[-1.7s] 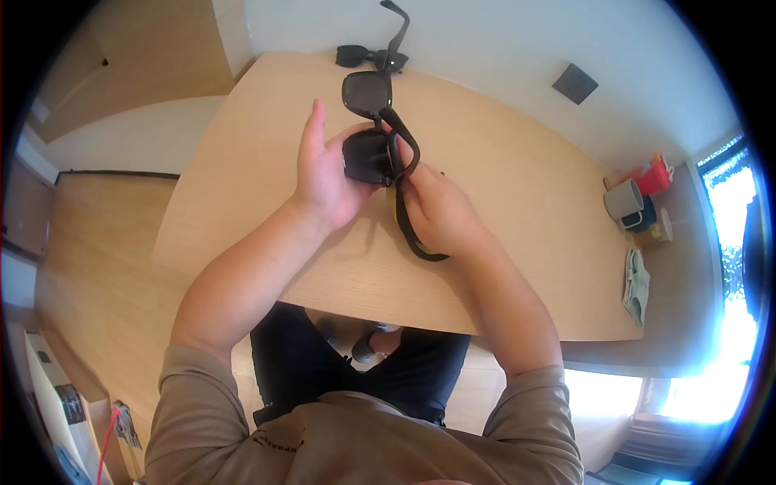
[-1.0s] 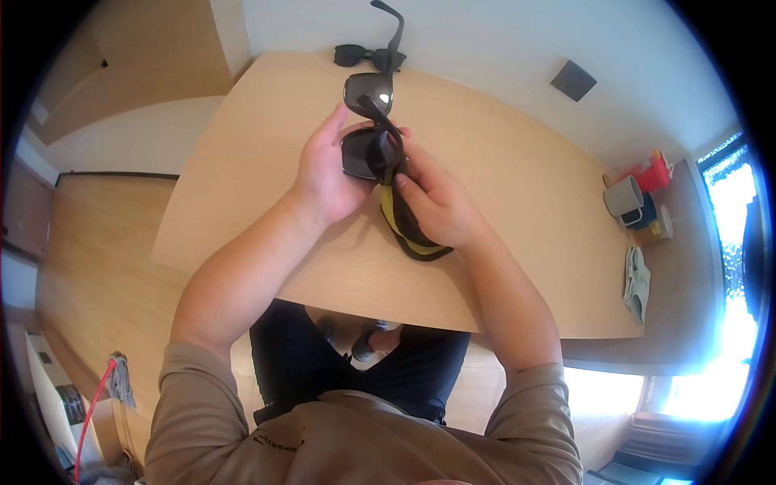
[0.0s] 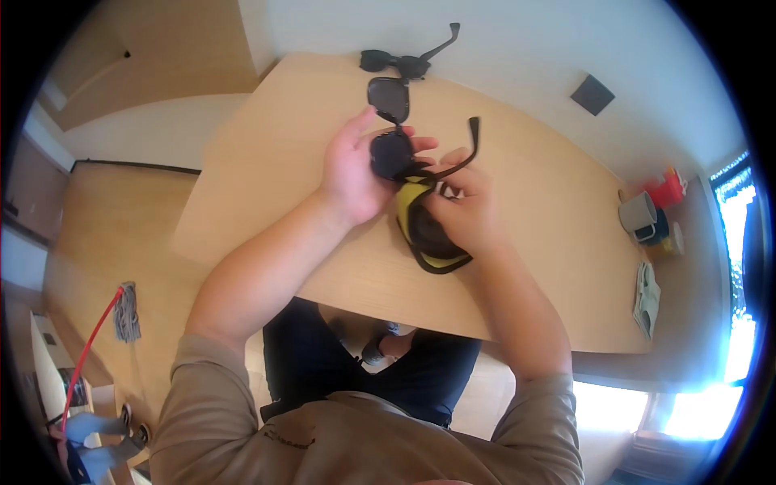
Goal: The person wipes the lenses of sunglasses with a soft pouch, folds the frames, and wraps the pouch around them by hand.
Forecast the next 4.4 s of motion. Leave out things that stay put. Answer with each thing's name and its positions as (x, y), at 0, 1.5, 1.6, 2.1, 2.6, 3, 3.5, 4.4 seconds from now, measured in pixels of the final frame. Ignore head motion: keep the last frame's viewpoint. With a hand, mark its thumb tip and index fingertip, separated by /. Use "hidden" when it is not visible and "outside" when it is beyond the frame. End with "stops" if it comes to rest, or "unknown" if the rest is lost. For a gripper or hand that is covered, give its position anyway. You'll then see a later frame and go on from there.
gray and yellow-green soft cloth pouch: (424, 226) (441, 210) (453, 205) (478, 207) (440, 212) (480, 208) (442, 216) (441, 214)
left hand: (364, 108)/(415, 131) (423, 156)/(417, 130) (422, 158)/(415, 130) (426, 167)/(413, 137) (420, 159)/(413, 127) (423, 165)/(412, 137) stops
right hand: (425, 197)/(421, 174) (459, 171)/(453, 164) (489, 161)/(481, 149) (543, 151)/(534, 139) (449, 173)/(439, 163) (532, 150)/(528, 138) (445, 180)/(437, 170) (451, 171)/(446, 168)

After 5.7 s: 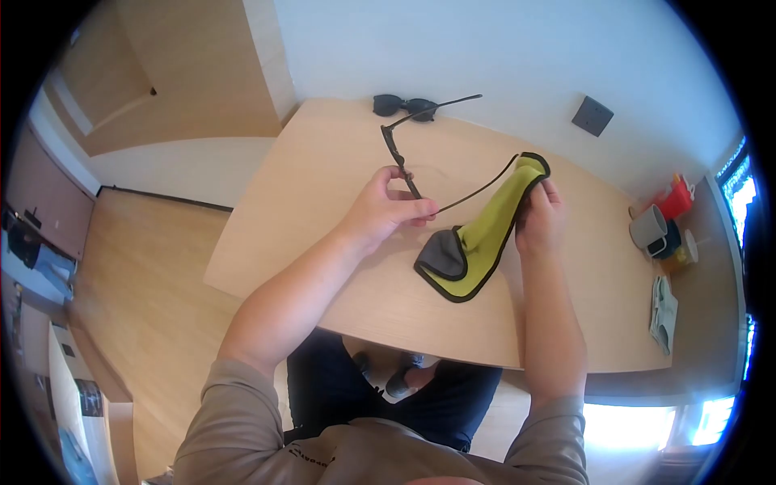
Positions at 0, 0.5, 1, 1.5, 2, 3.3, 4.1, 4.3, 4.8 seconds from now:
black square-frame sunglasses: (401, 166) (407, 168) (406, 165) (409, 168) (374, 152) (425, 170) (450, 203) (458, 220) (453, 205)
gray and yellow-green soft cloth pouch: (483, 234) (464, 241) (456, 243) (479, 232) (533, 207) (549, 203) stops
left hand: (430, 202)/(411, 177) (436, 206)/(416, 174) (433, 204)/(416, 174) (438, 209)/(419, 179) (413, 178)/(386, 153) (431, 205)/(443, 183) (434, 248)/(461, 213) (438, 262)/(458, 241) (440, 259)/(459, 231)
right hand: (531, 177)/(525, 170) (480, 195)/(471, 189) (463, 206)/(458, 200) (526, 176)/(523, 169) (567, 175)/(595, 165) (439, 260)/(434, 189) (503, 182)/(496, 162) (502, 181)/(499, 165) (466, 200)/(460, 199)

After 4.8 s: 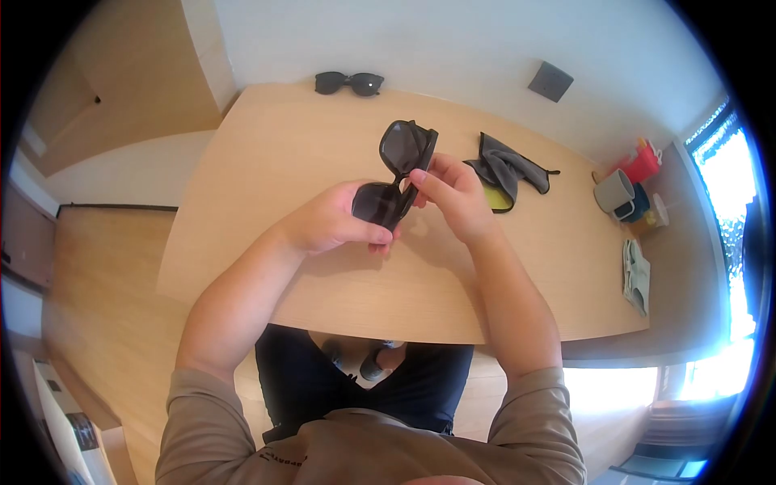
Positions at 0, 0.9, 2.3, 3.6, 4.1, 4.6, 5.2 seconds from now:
black square-frame sunglasses: (399, 179) (404, 174) (391, 166) (404, 127) (417, 92) (424, 95) (425, 94)
left hand: (389, 239)/(409, 207) (385, 223)/(402, 193) (345, 178)/(355, 152) (332, 156)/(332, 142) (338, 159)/(334, 148) (334, 162)/(332, 153) (333, 164)/(331, 154)
right hand: (413, 173)/(408, 172) (423, 175)/(413, 147) (418, 167)/(425, 162) (382, 160)/(397, 128) (404, 109)/(410, 89) (452, 95)/(454, 96) (424, 111)/(433, 99)

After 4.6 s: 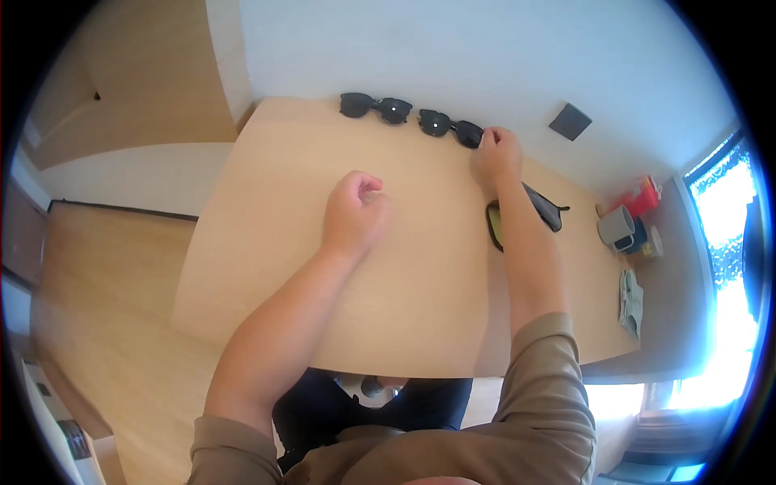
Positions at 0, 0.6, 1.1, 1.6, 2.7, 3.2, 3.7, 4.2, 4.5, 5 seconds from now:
black square-frame sunglasses: (451, 126) (452, 126) (431, 122) (453, 129) stops
black round-frame sunglasses: (375, 105) (375, 105) (375, 105) (379, 110) (418, 227) (412, 251) (402, 238) (404, 237) (406, 237) (411, 230)
left hand: (380, 199)/(376, 188) (378, 200)/(374, 189) (377, 199)/(374, 192) (376, 202)/(373, 194) (423, 224)/(423, 216) (431, 246)/(430, 233) (422, 232)/(420, 222) (423, 227)/(425, 223) stops
right hand: (484, 134)/(483, 133) (455, 146)/(462, 133) (424, 131)/(429, 127) (380, 122)/(397, 104) (459, 237)/(461, 225) (445, 251)/(449, 240) (435, 263)/(438, 258) (438, 255)/(447, 252) (437, 255)/(443, 248) (442, 256)/(448, 246)

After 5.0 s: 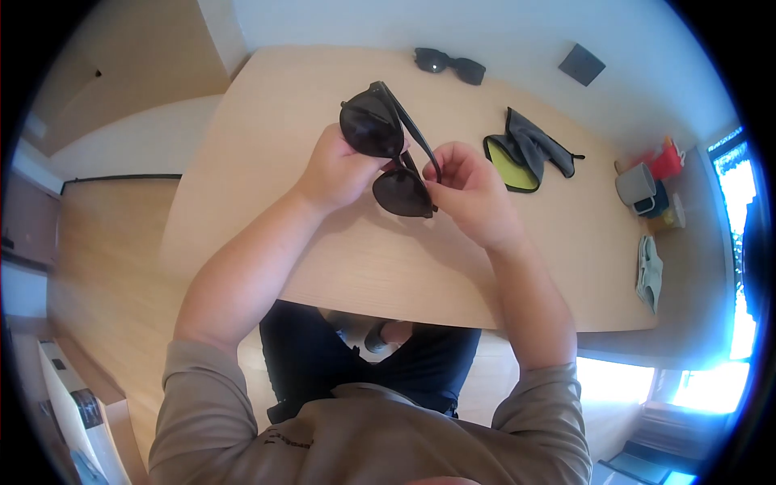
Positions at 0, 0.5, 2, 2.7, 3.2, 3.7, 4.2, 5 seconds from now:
black round-frame sunglasses: (395, 162) (395, 155) (386, 187) (395, 212) (401, 213) (419, 216) (421, 219) (413, 206)
left hand: (398, 146)/(401, 144) (393, 146)/(398, 140) (403, 149)/(407, 150) (378, 123)/(382, 114) (393, 141)/(394, 130) (399, 144)/(403, 142) (395, 154)/(409, 147) (396, 148)/(400, 138)
right hand: (423, 184)/(430, 172) (426, 173)/(425, 168) (413, 188)/(415, 182) (422, 196)/(412, 182) (417, 163)/(411, 165) (423, 162)/(425, 168) (419, 168)/(414, 160) (438, 165)/(433, 147)

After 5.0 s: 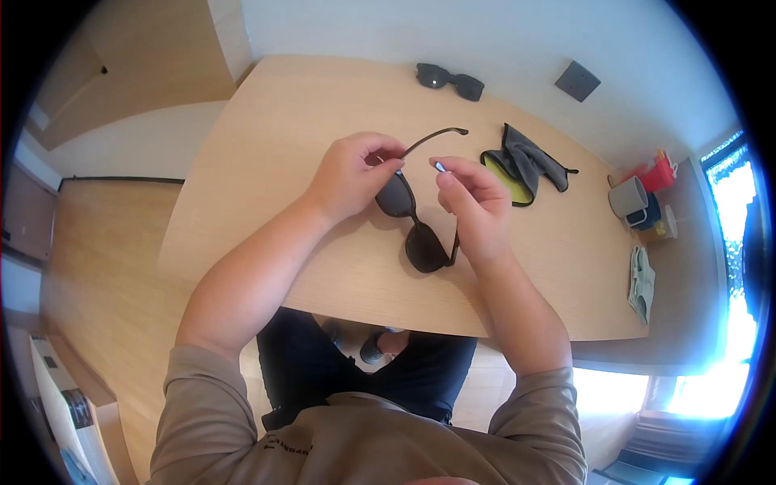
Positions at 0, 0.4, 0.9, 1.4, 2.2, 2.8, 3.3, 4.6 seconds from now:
black round-frame sunglasses: (413, 218) (402, 210) (407, 205) (400, 193) (379, 195) (370, 196) (370, 195) (423, 200)
gray and yellow-green soft cloth pouch: (523, 162) (523, 162) (523, 162) (523, 162) (528, 158) (496, 159) (464, 197) (454, 203)
left hand: (398, 162)/(402, 152) (390, 152)/(393, 142) (397, 150)/(394, 140) (386, 134)/(384, 132) (381, 128)/(383, 125) (383, 123)/(384, 133) (376, 121)/(376, 130) (430, 190)/(433, 198)
right hand: (439, 180)/(434, 163) (443, 201)/(440, 176) (440, 218)/(438, 202) (473, 264)/(473, 250) (493, 193)/(506, 179) (473, 183)/(472, 177) (521, 140)/(526, 135) (455, 161)/(454, 161)

